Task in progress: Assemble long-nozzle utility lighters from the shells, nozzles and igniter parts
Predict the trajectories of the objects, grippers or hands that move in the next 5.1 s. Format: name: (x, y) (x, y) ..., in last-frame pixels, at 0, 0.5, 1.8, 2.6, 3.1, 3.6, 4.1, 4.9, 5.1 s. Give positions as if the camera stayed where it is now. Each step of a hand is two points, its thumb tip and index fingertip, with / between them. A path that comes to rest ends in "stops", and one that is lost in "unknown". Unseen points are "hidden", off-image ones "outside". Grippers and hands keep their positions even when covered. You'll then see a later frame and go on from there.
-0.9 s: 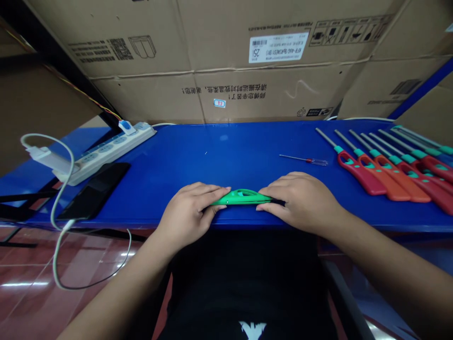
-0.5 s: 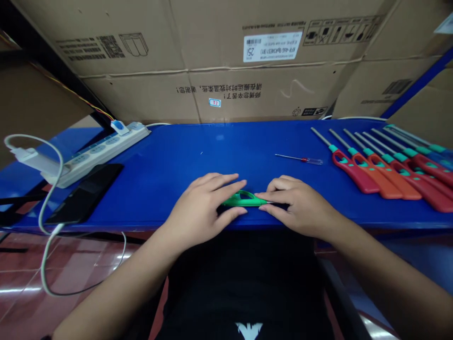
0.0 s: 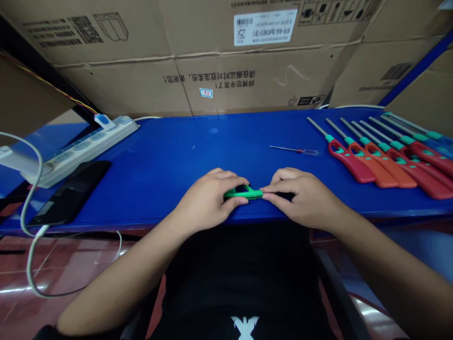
green utility lighter: (245, 194) (247, 192) (246, 190) (247, 189) (248, 189) (249, 185) (247, 187) stops
left hand: (249, 201)/(252, 187) (249, 197)/(253, 186) (250, 194)/(251, 181) (251, 194)/(252, 181) (250, 194)/(251, 181) (251, 190)/(250, 178) (248, 191)/(249, 178) (249, 195)/(250, 178) (249, 196)/(250, 176)
right hand: (266, 196)/(260, 196) (269, 194)/(260, 194) (268, 191)/(266, 184) (265, 192)/(266, 195) (264, 192)/(266, 193) (263, 188)/(264, 190) (262, 186)/(262, 188) (262, 191)/(259, 186) (259, 189)/(254, 188)

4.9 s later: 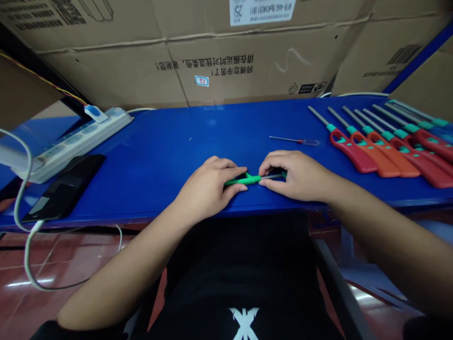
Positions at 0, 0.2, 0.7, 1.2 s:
green utility lighter: (245, 179) (243, 179) (231, 179) (228, 180)
left hand: (248, 187)/(249, 169) (248, 188)/(249, 168) (220, 192)/(224, 173) (221, 191)/(224, 175)
right hand: (261, 182)/(258, 177) (258, 180)/(253, 179) (257, 178)/(254, 180) (249, 182)/(250, 183)

